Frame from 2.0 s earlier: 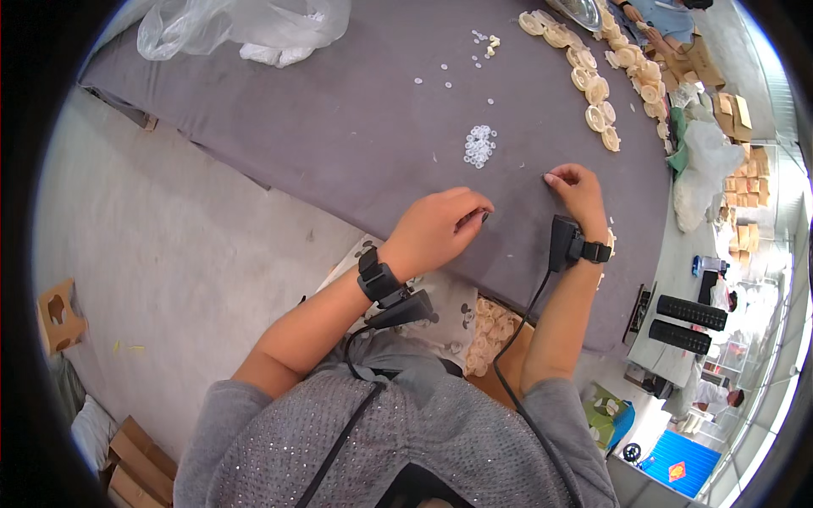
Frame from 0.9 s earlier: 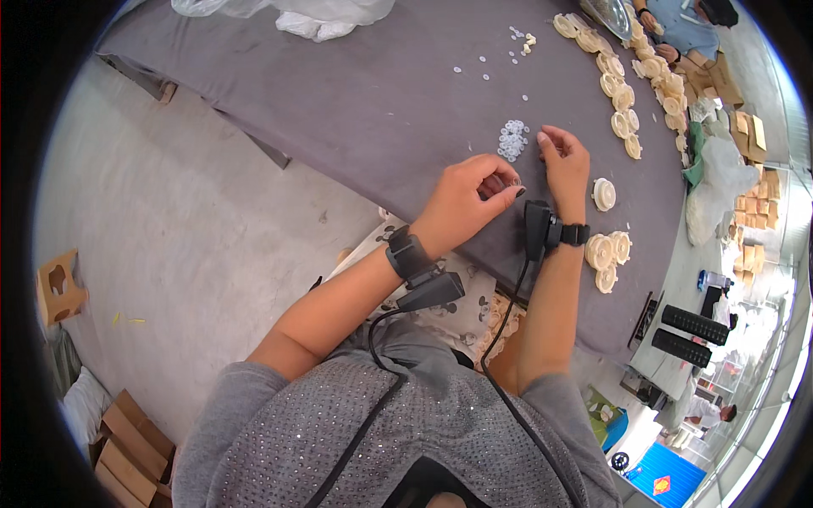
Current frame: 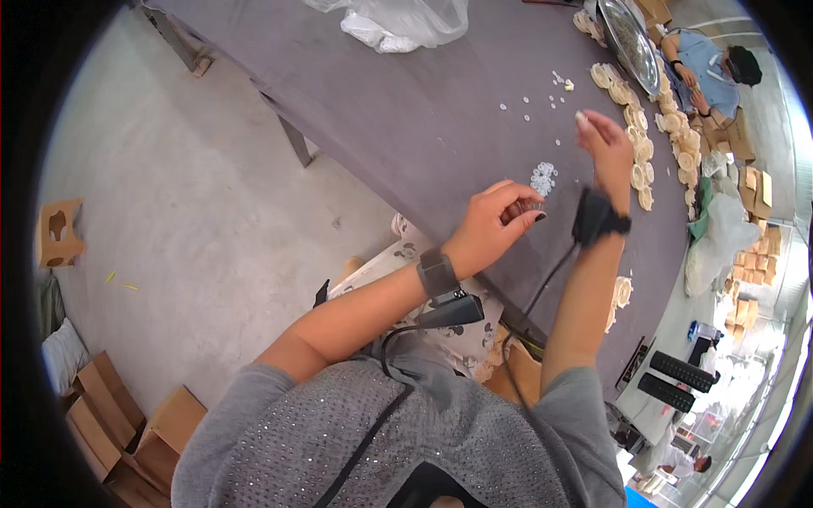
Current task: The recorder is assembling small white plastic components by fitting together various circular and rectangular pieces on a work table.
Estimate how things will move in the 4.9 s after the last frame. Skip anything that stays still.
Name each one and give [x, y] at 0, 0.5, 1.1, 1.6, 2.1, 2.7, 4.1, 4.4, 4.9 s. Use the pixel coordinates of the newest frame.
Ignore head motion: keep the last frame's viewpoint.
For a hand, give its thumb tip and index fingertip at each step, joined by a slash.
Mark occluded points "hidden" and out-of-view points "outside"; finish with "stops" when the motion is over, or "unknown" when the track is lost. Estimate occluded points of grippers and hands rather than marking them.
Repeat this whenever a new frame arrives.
small metal spring: [540, 208] [544, 226] [541, 233] hidden hidden [629, 275] hidden hidden hidden
small cream plastic peg: [581, 118] [554, 227] [545, 236] [575, 242] [598, 247] [626, 279] [624, 316] [625, 324] [619, 322]
round cream plastic cap: [638, 177] [638, 177] [638, 177] [638, 177] [626, 170] [633, 223] [627, 308] [625, 306] [621, 312]
left hand: [534, 218]/[538, 202] [537, 234]/[547, 220] [534, 241]/[540, 230] [582, 250]/[605, 242] [630, 176]/[629, 151] [630, 231]/[637, 217] [615, 324]/[634, 297] [613, 325]/[627, 297] [608, 327]/[628, 302]
right hand: [582, 123]/[582, 115] [557, 236]/[561, 222] [546, 236]/[543, 233] [590, 246]/[584, 237] [599, 257]/[597, 250] [624, 287]/[627, 277] [620, 326]/[626, 318] [624, 335]/[628, 324] [616, 328]/[624, 321]

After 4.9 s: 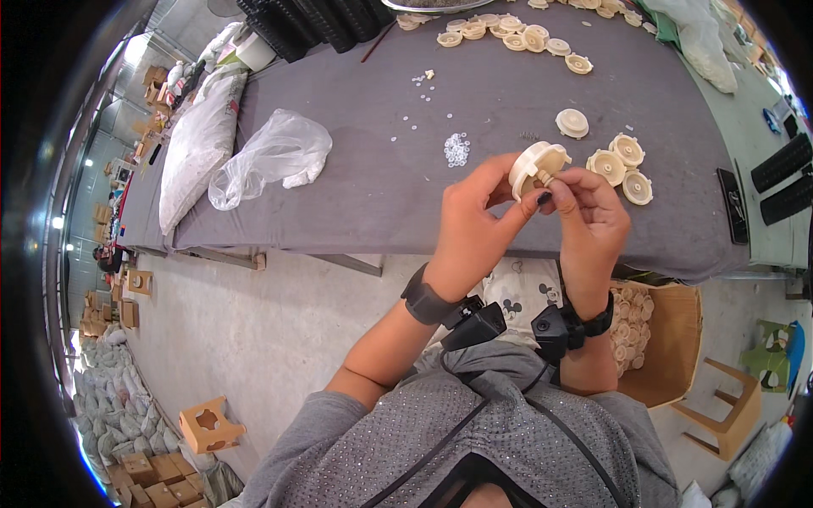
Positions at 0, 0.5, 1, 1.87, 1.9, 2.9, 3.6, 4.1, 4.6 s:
small cream plastic peg: [546, 179] [541, 181] [537, 182] hidden hidden [454, 200] [468, 223] [484, 252] [481, 255]
round cream plastic cap: [537, 170] [555, 173] [541, 174] [491, 189] [488, 190] [442, 194] [439, 222] [451, 262] [441, 266]
small white washer: hidden hidden hidden hidden hidden hidden [467, 165] [483, 240] [483, 246]
left hand: [539, 194]/[531, 158] [538, 196]/[539, 164] [536, 191]/[532, 165] [499, 210]/[500, 179] [497, 212]/[498, 181] [449, 199]/[450, 185] [460, 234]/[470, 210] [483, 288]/[491, 280] [480, 290]/[488, 282]
right hand: [553, 186]/[558, 173] [554, 193]/[556, 181] [551, 192]/[544, 183] [520, 199]/[532, 183] [518, 200]/[531, 183] [526, 134]/[526, 126] [473, 166]/[471, 161] [492, 248]/[487, 231] [495, 248]/[483, 234]

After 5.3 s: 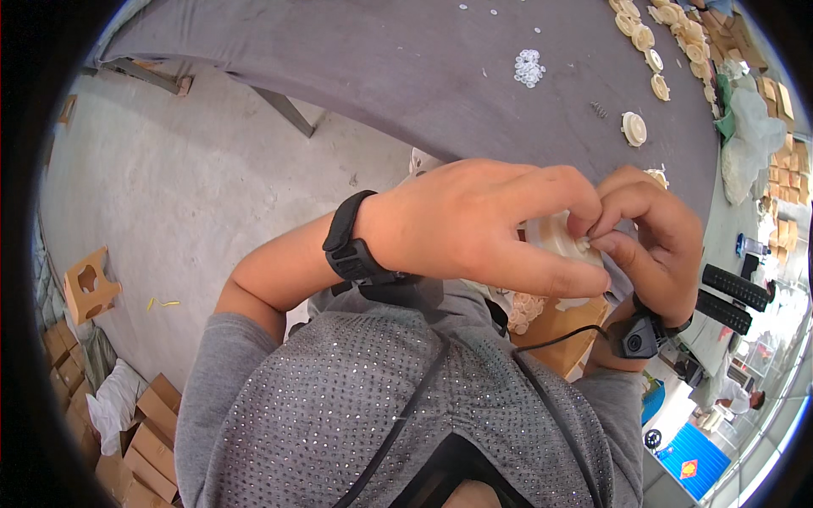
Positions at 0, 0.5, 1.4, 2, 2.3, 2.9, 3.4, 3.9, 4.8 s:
round cream plastic cap: [564, 251] [565, 248] [663, 171] stops
tangled small metal springs: [600, 110] [600, 110] [600, 110] [600, 110] [594, 108] [576, 117] stops
left hand: [542, 269]/[588, 286] [541, 255]/[592, 264] [511, 137]/[528, 125] [514, 136]/[529, 129] [532, 131]/[542, 113] [565, 122]/[568, 118] [572, 132]/[565, 119] [569, 131]/[564, 121] [568, 125]/[576, 115]
right hand: [595, 245]/[597, 228] [594, 253]/[599, 233] [655, 159]/[669, 154] [619, 126]/[626, 110] [597, 121]/[600, 114] [584, 128]/[580, 120] [588, 124]/[586, 117] [592, 125]/[597, 115] [594, 130]/[598, 114]

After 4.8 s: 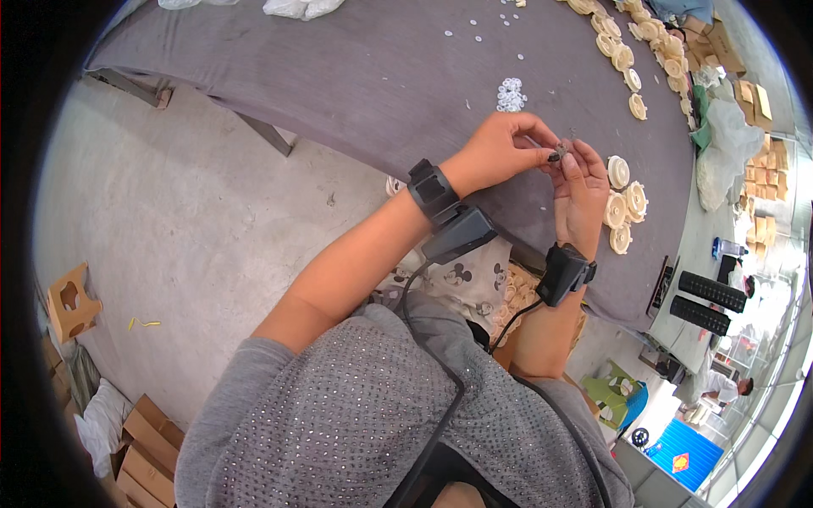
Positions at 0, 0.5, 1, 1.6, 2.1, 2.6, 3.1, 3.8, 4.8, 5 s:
tangled small metal springs: [561, 150] [560, 142] [561, 144] [567, 160] [564, 153] [563, 162] [570, 168] [556, 163] stops
left hand: [548, 156]/[555, 145] [545, 148]/[554, 133] [544, 144]/[554, 127] [547, 158]/[559, 138] [551, 149]/[553, 142] [547, 136]/[538, 161] [556, 155]/[553, 163] [551, 153]/[553, 154] [551, 146]/[552, 155] [550, 146]/[552, 161]
right hand: [573, 159]/[577, 143] [562, 157]/[570, 140] [561, 159]/[577, 144] [583, 161]/[582, 144] [566, 166]/[582, 155] [561, 172]/[577, 163] [567, 180]/[584, 168] [556, 172]/[558, 163] stops

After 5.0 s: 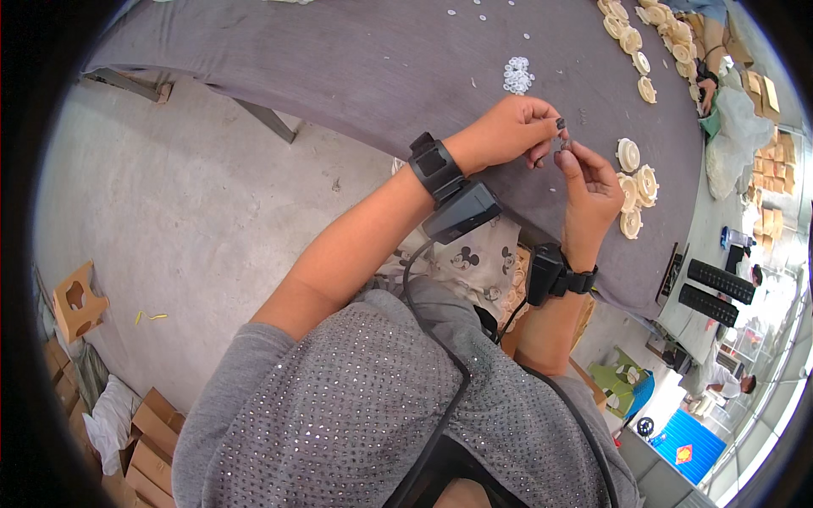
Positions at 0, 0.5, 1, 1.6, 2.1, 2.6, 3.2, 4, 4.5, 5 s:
small cream plastic peg: hidden hidden outside outside outside outside [557, 93] [556, 125] [590, 126] [591, 123]
left hand: [560, 126]/[562, 141] [563, 125]/[549, 150] [557, 123]/[554, 131] [534, 96]/[537, 90] [527, 99]/[532, 93] [531, 96]/[536, 90] [545, 104]/[549, 92] [550, 131]/[549, 117] [528, 40]/[523, 3] outside
right hand: [567, 157]/[572, 146] [570, 165]/[579, 153] [601, 138]/[607, 133] [545, 54]/[547, 45] outside outside [566, 104]/[564, 89] [565, 128]/[558, 123] [576, 133]/[570, 127] [573, 131]/[571, 124]

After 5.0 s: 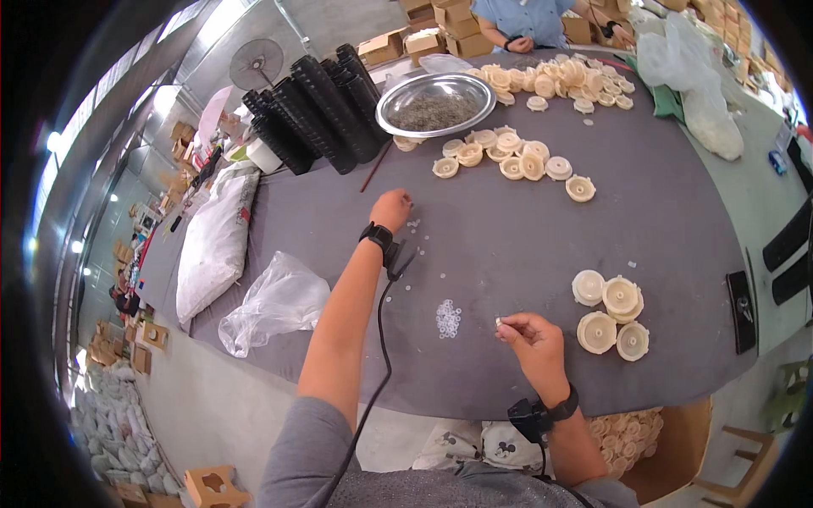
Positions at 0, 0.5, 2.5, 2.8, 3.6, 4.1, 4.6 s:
small cream plastic peg: [499, 323] [529, 308] [499, 412] [506, 401] hidden hidden hidden
small cream plastic peg: [410, 203] [505, 268] stops
round cream plastic cap: [532, 165] [532, 165] [505, 392] [509, 381] [502, 374] [479, 387] [450, 369]
left hand: [411, 206]/[409, 202] [525, 199]/[514, 180] [520, 418]/[512, 366] [518, 398]/[518, 360] [494, 393]/[497, 364] [474, 393]/[481, 373] [449, 369]/[445, 354]
right hand: [504, 330]/[503, 323] [530, 317]/[530, 309] [523, 398]/[527, 385] [529, 387]/[532, 375] [520, 376]/[534, 361] [491, 392]/[501, 376] [527, 284]/[531, 265]

